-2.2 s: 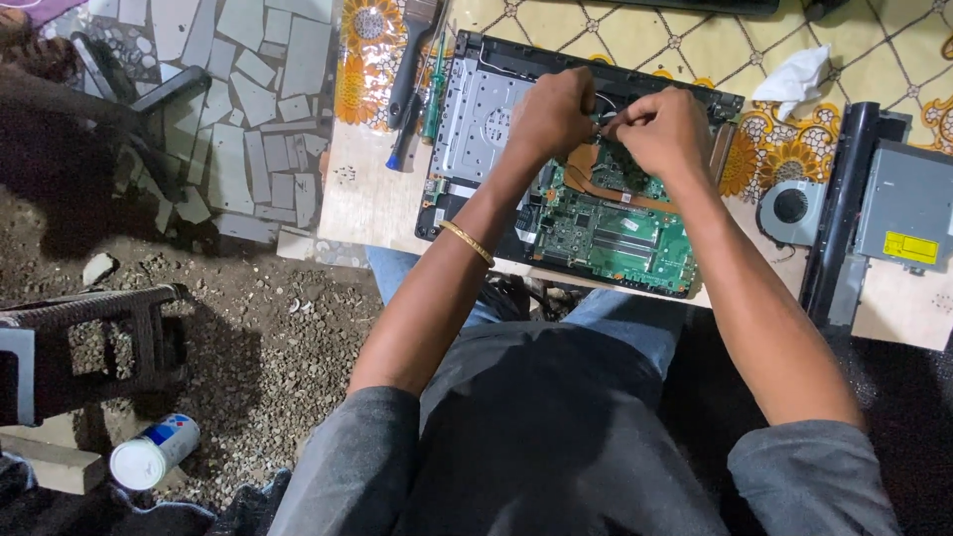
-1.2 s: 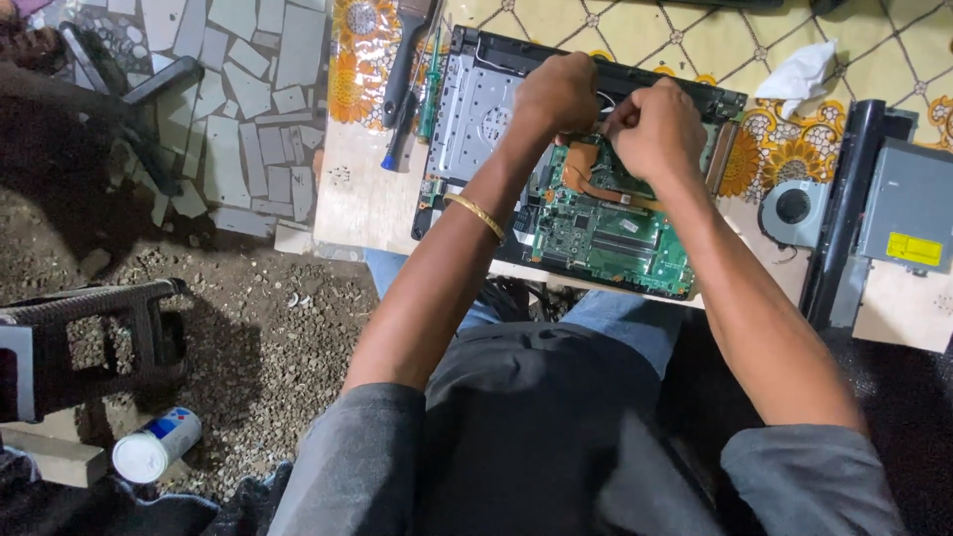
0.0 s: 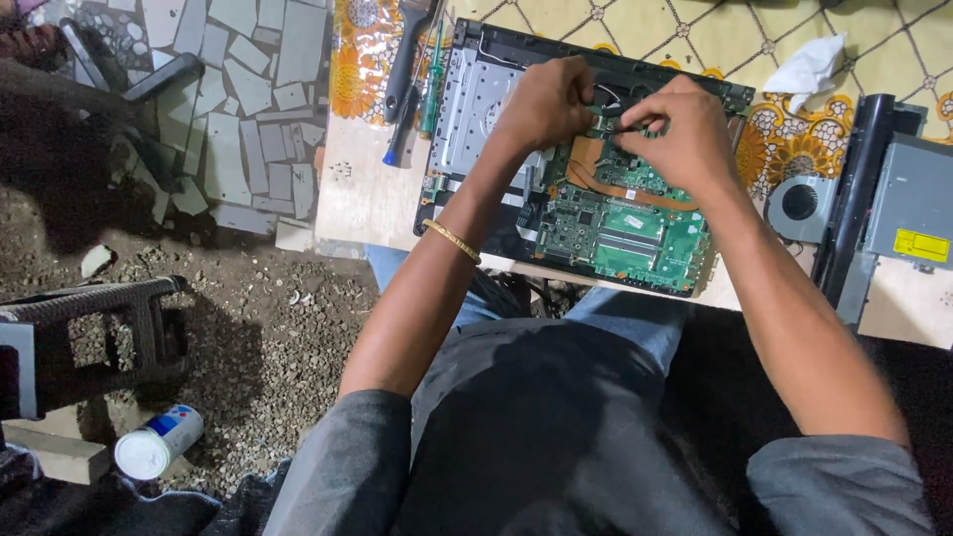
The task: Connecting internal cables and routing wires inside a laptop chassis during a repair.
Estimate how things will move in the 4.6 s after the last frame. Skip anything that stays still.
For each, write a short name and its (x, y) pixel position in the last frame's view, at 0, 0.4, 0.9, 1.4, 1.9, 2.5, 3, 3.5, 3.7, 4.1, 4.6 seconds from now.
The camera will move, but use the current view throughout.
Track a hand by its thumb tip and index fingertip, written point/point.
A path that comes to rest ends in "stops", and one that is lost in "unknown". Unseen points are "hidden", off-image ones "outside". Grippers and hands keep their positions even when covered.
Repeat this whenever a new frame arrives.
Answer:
left hand: (584, 122)/(581, 104) (585, 124)/(583, 106) (585, 118)/(584, 109) (593, 114)/(584, 106) (591, 120)/(585, 114) (592, 124)/(584, 109) (585, 117)/(585, 106) (561, 140)/(566, 133) (562, 145)/(561, 136) stops
right hand: (622, 140)/(626, 128) (624, 132)/(624, 130) (636, 130)/(628, 127) (637, 121)/(629, 125) (639, 128)/(626, 124) (630, 132)/(628, 115) (624, 120)/(625, 120) (631, 114)/(626, 118) (628, 113)/(630, 127) (623, 118)/(623, 119) (631, 131)/(632, 129)

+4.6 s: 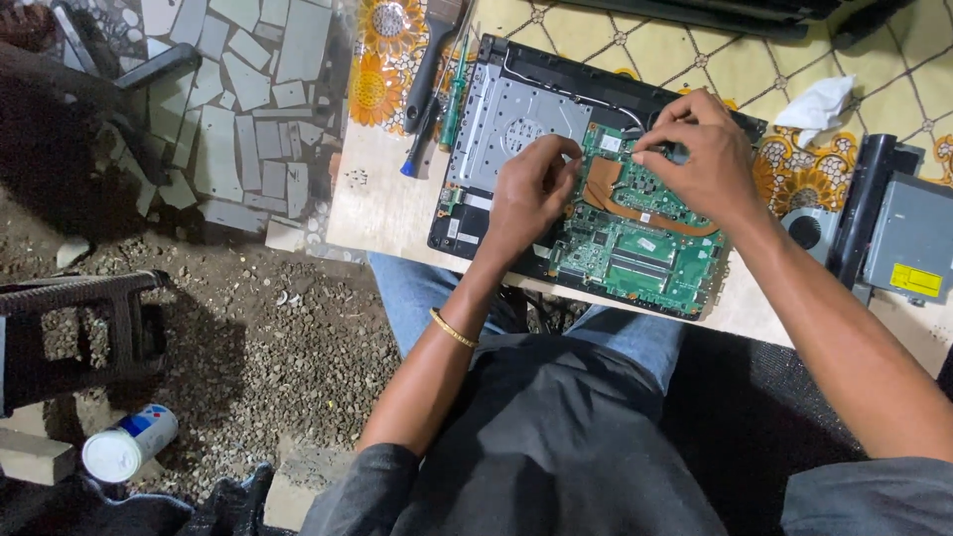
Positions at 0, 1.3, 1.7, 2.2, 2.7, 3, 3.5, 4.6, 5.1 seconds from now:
left hand: (575, 170)/(577, 162) (577, 168)/(578, 156) (576, 168)/(577, 157) (587, 166)/(590, 156) (626, 138)/(635, 139) (644, 139)/(631, 148) (599, 135)/(612, 135) (559, 136)/(569, 129) (561, 135)/(571, 129)
right hand: (640, 155)/(642, 153) (636, 147)/(641, 154) (647, 159)/(646, 154) (643, 154)/(643, 151) (646, 151)/(648, 153) (643, 155)/(649, 154) (638, 152)/(638, 149) (628, 145)/(629, 138) (631, 152)/(633, 140)

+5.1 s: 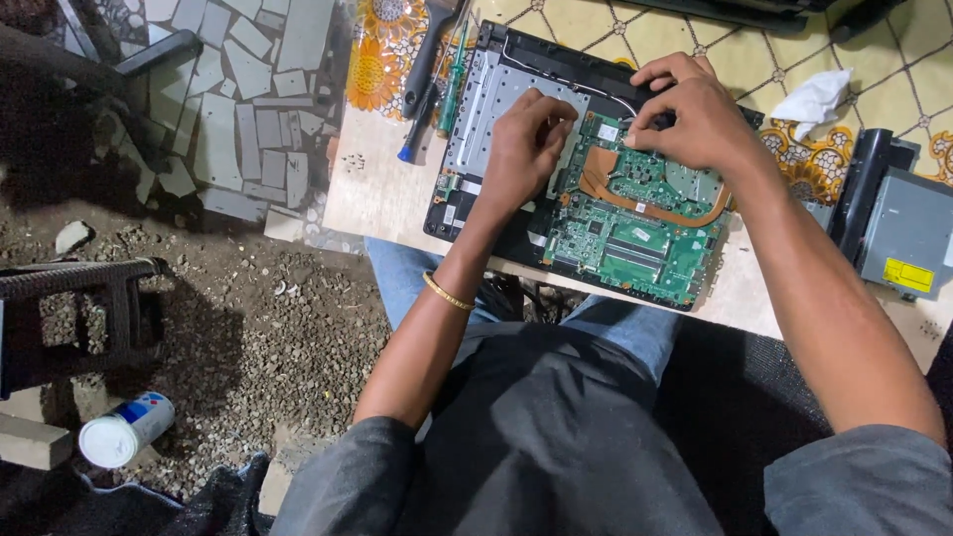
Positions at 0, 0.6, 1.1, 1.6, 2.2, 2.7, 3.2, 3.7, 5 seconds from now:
left hand: (563, 127)/(573, 120) (565, 123)/(578, 120) (603, 129)/(589, 120) (602, 125)/(600, 101) (606, 129)/(611, 98) (606, 127)/(602, 109) (594, 127)/(595, 130) (594, 122)/(593, 126) (617, 121)/(617, 122)
right hand: (633, 146)/(634, 134) (634, 145)/(634, 135) (642, 144)/(642, 138) (648, 137)/(648, 131) (631, 134)/(651, 136) (634, 135)/(651, 137) (649, 133)/(646, 133) stops

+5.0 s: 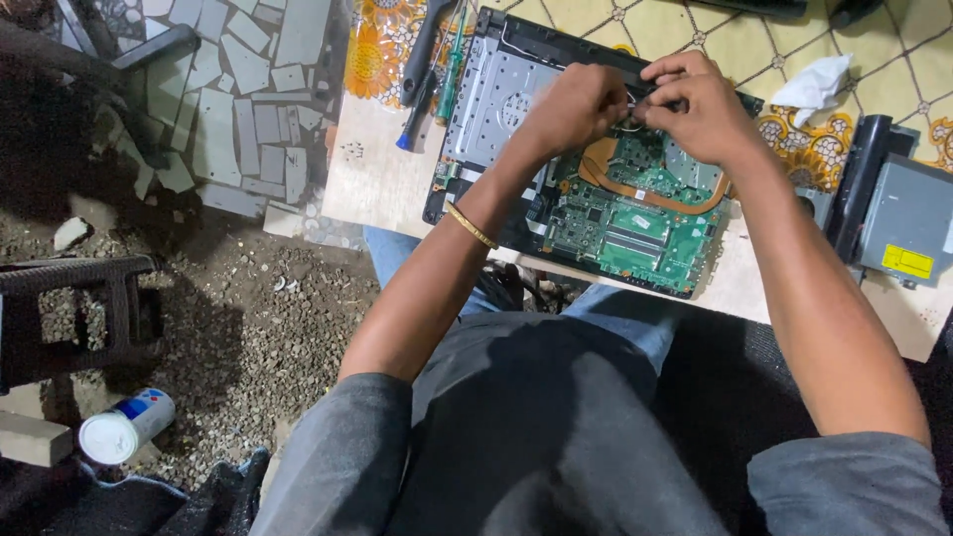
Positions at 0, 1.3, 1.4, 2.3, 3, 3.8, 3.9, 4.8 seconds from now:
left hand: (616, 110)/(616, 111) (617, 122)/(619, 125) (611, 118)/(614, 125) (566, 115)/(577, 111) (615, 126)/(619, 122) (616, 122)/(622, 121) (612, 123)/(622, 122) (603, 118)/(618, 109)
right hand: (645, 115)/(648, 113) (641, 120)/(638, 114) (642, 122)/(634, 116) (631, 121)/(630, 119) (633, 121)/(629, 123) (633, 124)/(637, 123) (632, 124)/(635, 123) (626, 114)/(631, 115)

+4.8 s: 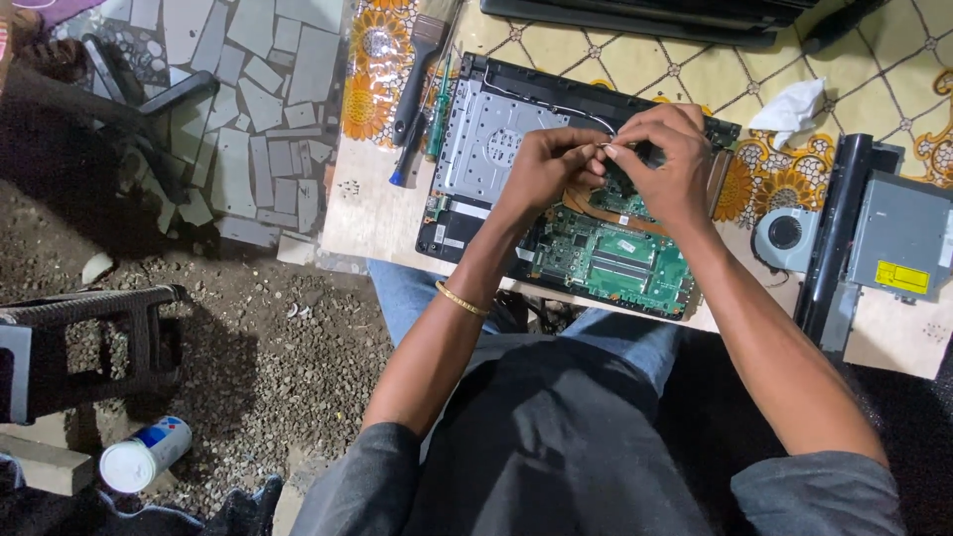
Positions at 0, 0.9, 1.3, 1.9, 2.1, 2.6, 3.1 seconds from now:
left hand: (588, 144)/(604, 135) (615, 135)/(626, 112) (616, 135)/(628, 110) (606, 140)/(608, 132) (601, 154)/(603, 141) (594, 151)/(598, 136) (582, 157)/(592, 138)
right hand: (611, 140)/(615, 141) (633, 119)/(627, 125) (638, 115)/(631, 127) (614, 139)/(610, 139) (607, 147)/(605, 146) (603, 143)/(601, 145) (603, 153)/(603, 153)

